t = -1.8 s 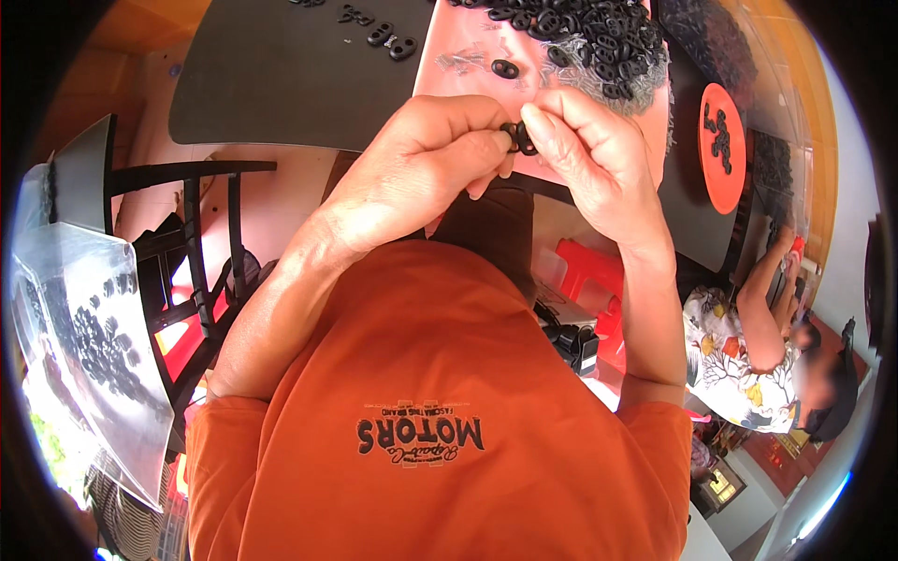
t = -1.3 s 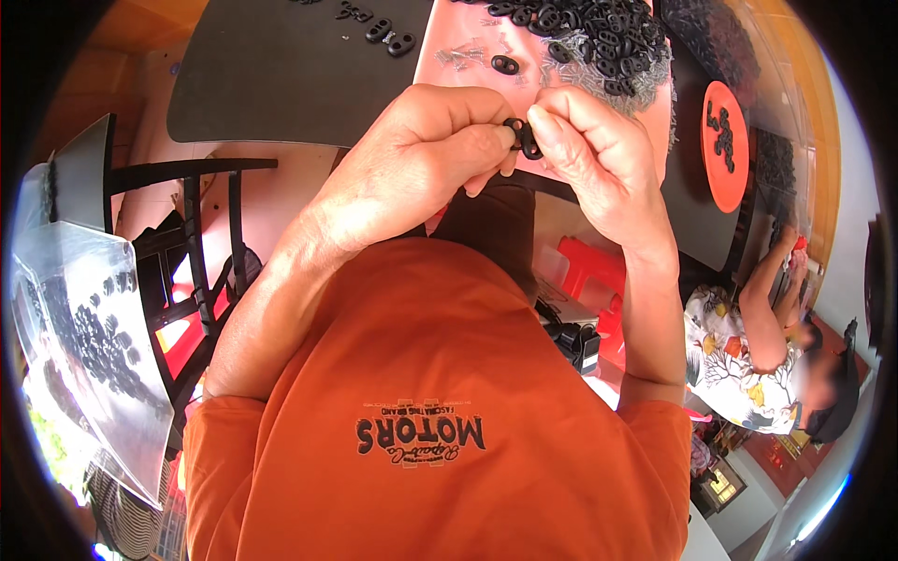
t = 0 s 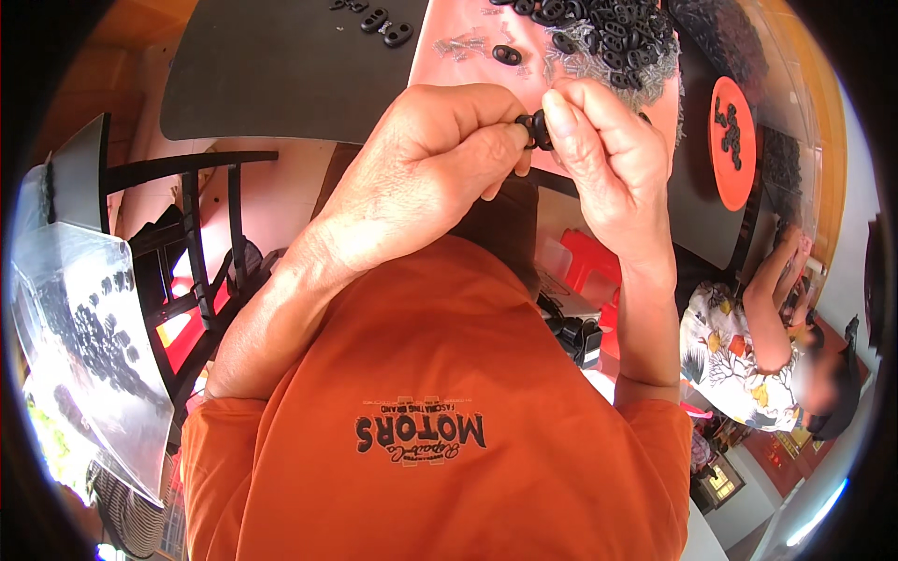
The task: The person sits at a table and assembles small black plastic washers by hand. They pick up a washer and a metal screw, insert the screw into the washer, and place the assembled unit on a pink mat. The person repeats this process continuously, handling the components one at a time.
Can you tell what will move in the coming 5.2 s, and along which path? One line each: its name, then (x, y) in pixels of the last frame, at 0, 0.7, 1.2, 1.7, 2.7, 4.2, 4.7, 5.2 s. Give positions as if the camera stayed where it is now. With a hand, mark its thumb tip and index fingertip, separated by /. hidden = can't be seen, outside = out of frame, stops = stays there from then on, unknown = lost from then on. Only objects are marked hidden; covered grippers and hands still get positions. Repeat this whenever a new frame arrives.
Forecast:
black plastic two-hole toggle: (536, 130) (537, 131) (537, 130) (542, 142) (565, 129) (565, 120) (567, 112) (586, 153)
left hand: (522, 129)/(524, 166) (520, 131)/(513, 169) (515, 131)/(493, 162) (514, 149)/(494, 171) (544, 130)/(527, 171) (541, 124)/(547, 163) (541, 107)/(550, 149) (566, 128)/(553, 173)
right hand: (544, 107)/(557, 129) (549, 110)/(551, 130) (544, 109)/(552, 130) (545, 120)/(574, 148) (574, 104)/(575, 125) (575, 94)/(579, 110) (542, 146)/(576, 86) (560, 176)/(599, 130)

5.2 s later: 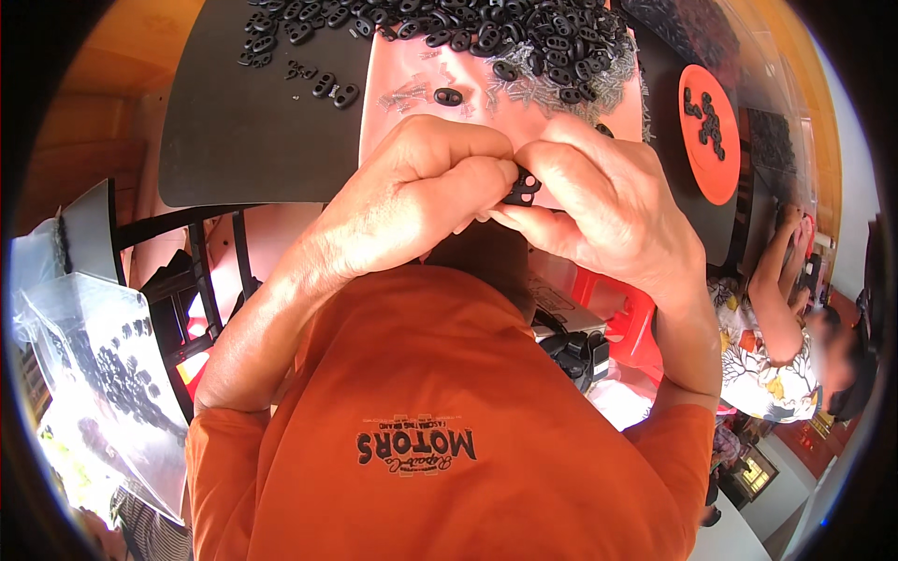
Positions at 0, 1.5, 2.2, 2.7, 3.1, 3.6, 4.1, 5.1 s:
black plastic two-hole toggle: (522, 185) (522, 212) (526, 202) (535, 188) (533, 177) (537, 169) (521, 185) (514, 178)
left hand: (496, 165)/(492, 209) (498, 200)/(476, 239) (504, 189)/(487, 227) (502, 181)/(484, 216) (519, 174)/(511, 204) (530, 172)/(522, 191) (502, 181)/(506, 216) (495, 174)/(499, 213)
right hand: (505, 210)/(531, 160) (494, 243)/(526, 201) (496, 233)/(543, 202) (519, 207)/(545, 193) (540, 177)/(563, 188) (551, 185)/(556, 194) (527, 214)/(538, 207) (522, 194)/(540, 181)

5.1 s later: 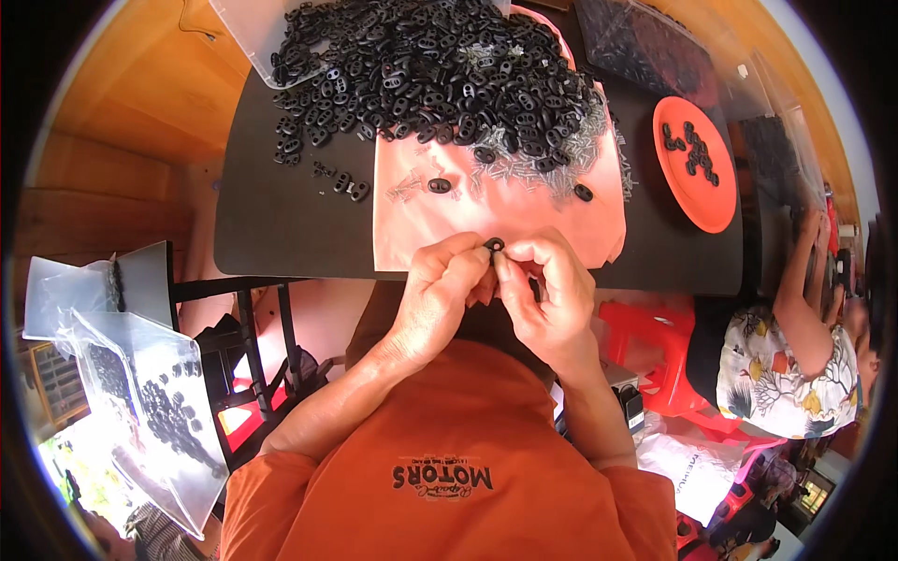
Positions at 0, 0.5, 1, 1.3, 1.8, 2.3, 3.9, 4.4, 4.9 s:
black plastic two-hole toggle: (494, 248) (488, 251) (482, 254) (460, 248) (466, 262) (454, 253) (443, 269) (452, 272) (451, 269)
left hand: (478, 248)/(485, 280) (471, 251)/(488, 272) (470, 257)/(486, 271) (447, 251)/(465, 271) (449, 263)/(463, 285) (439, 250)/(448, 280) (430, 272)/(432, 305) (437, 273)/(444, 298) (439, 271)/(434, 299)
right hand: (504, 261)/(513, 248) (504, 264)/(505, 263) (501, 263)/(503, 266) (487, 275)/(489, 282) (479, 275)/(485, 288) (457, 279)/(467, 257) (459, 281)/(461, 296) (462, 277)/(468, 291) (459, 266)/(467, 286)

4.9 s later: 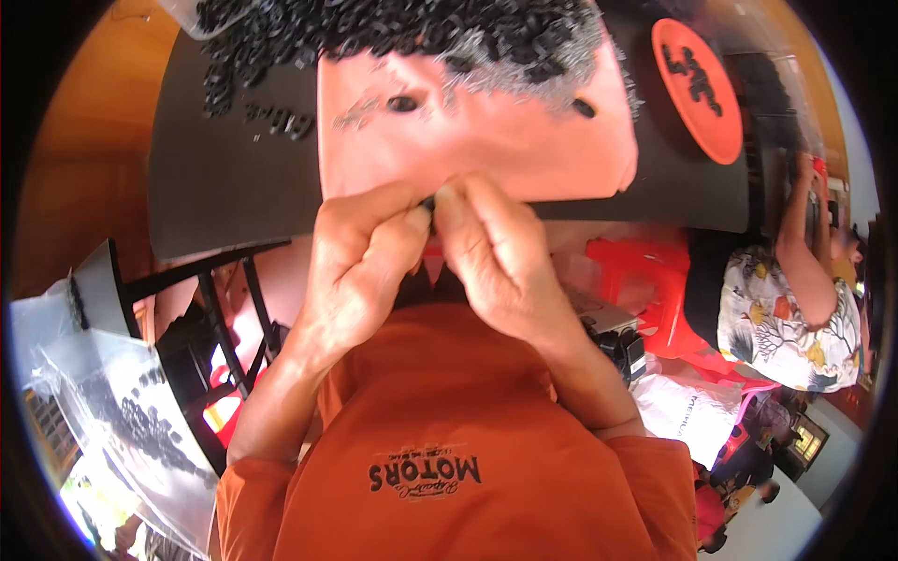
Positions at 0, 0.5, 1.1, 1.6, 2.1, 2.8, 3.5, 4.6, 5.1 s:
black plastic two-hole toggle: (428, 208) (448, 221) (460, 225) (466, 228) (453, 235) (456, 247) (449, 234) (430, 281) (432, 273)
left hand: (412, 213)/(408, 251) (425, 237)/(412, 258) (442, 228)/(436, 253) (448, 226)/(459, 249) (434, 234)/(438, 264) (440, 233)/(445, 260) (430, 241)/(440, 268) (417, 243)/(417, 282) (413, 236)/(415, 281)
right hand: (438, 203)/(451, 229) (451, 236)/(477, 254) (472, 234)/(491, 248) (477, 237)/(483, 251) (458, 239)/(462, 265) (466, 249)/(476, 276) (454, 244)/(451, 267) (428, 315)/(435, 255) (429, 296)/(436, 249)

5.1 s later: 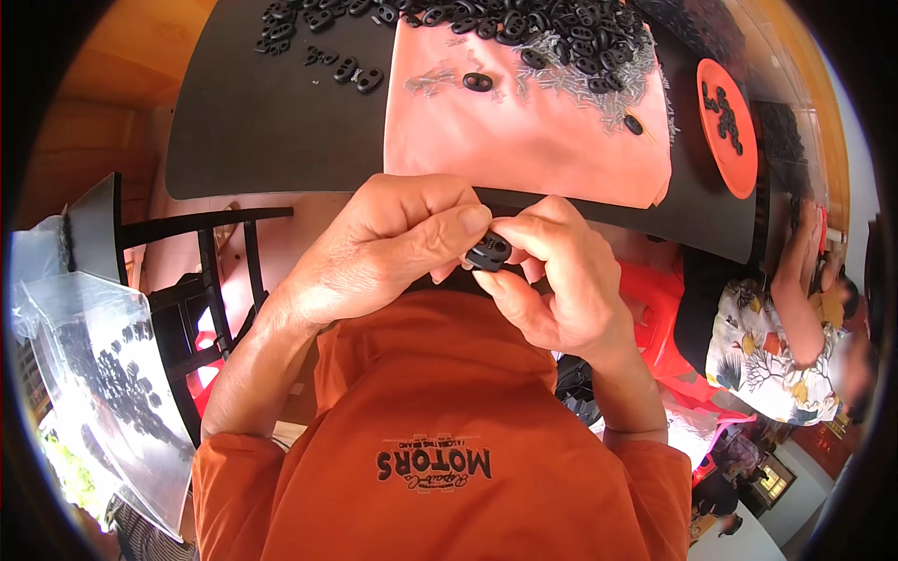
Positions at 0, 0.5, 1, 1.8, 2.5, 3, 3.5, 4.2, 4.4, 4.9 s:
black plastic two-hole toggle: (488, 251) (485, 244) (492, 245) (471, 247) (466, 239) (463, 243) (482, 263) (480, 238) (486, 243) (485, 255)
left hand: (482, 209)/(468, 258) (477, 213)/(477, 249) (476, 221)/(471, 254) (442, 233)/(428, 260) (438, 229)/(421, 259) (438, 234)/(417, 267) (463, 249)/(452, 280) (449, 231)/(457, 268) (460, 235)/(470, 272) (457, 255)/(470, 284)
right hand: (474, 276)/(499, 227) (490, 253)/(492, 195) (476, 276)/(498, 209) (451, 263)/(474, 232) (448, 256)/(477, 226) (440, 260)/(477, 245) (487, 252)/(501, 265) (490, 245)/(499, 222) (491, 244)/(495, 230) (496, 226)/(511, 242)

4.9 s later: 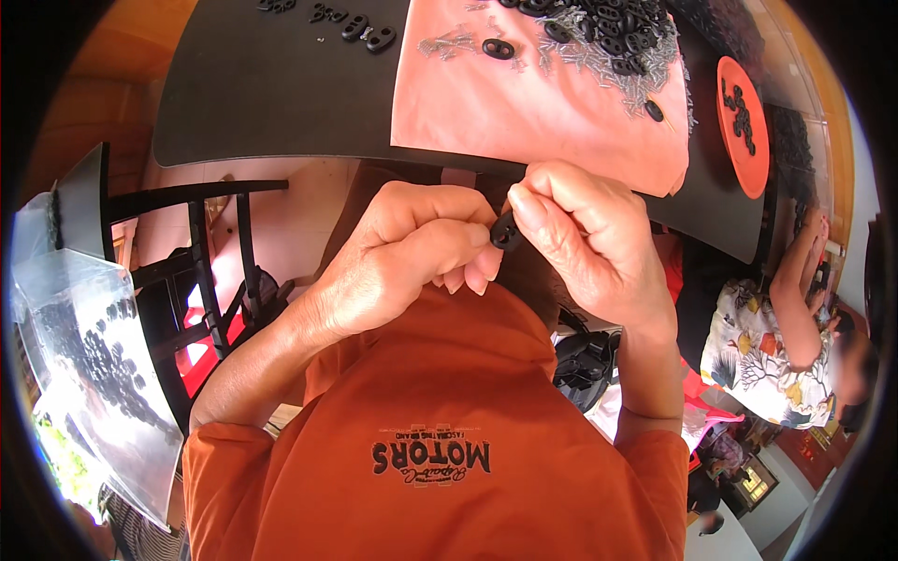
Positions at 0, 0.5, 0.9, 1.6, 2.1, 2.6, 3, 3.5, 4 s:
black plastic two-hole toggle: (505, 230) (496, 204) (499, 204) hidden hidden hidden hidden hidden hidden
black oval plastic shell: (498, 49) (498, 49) (498, 49) (498, 49) (498, 49) (498, 49) (497, 51) (518, 72) hidden
left hand: (475, 228)/(486, 261) (477, 199)/(479, 246) (475, 211)/(460, 245) (538, 149)/(510, 184) (535, 160)/(507, 196) (550, 169)/(506, 191) (532, 184)/(485, 192) (532, 191)/(487, 202) (557, 181)/(515, 189)
right hand: (520, 199)/(533, 217) (511, 214)/(532, 196) (512, 216)/(536, 199) (653, 22)/(666, 38) outside outside (543, 70)/(533, 52) (538, 57)/(537, 37) (505, 41)/(488, 13)

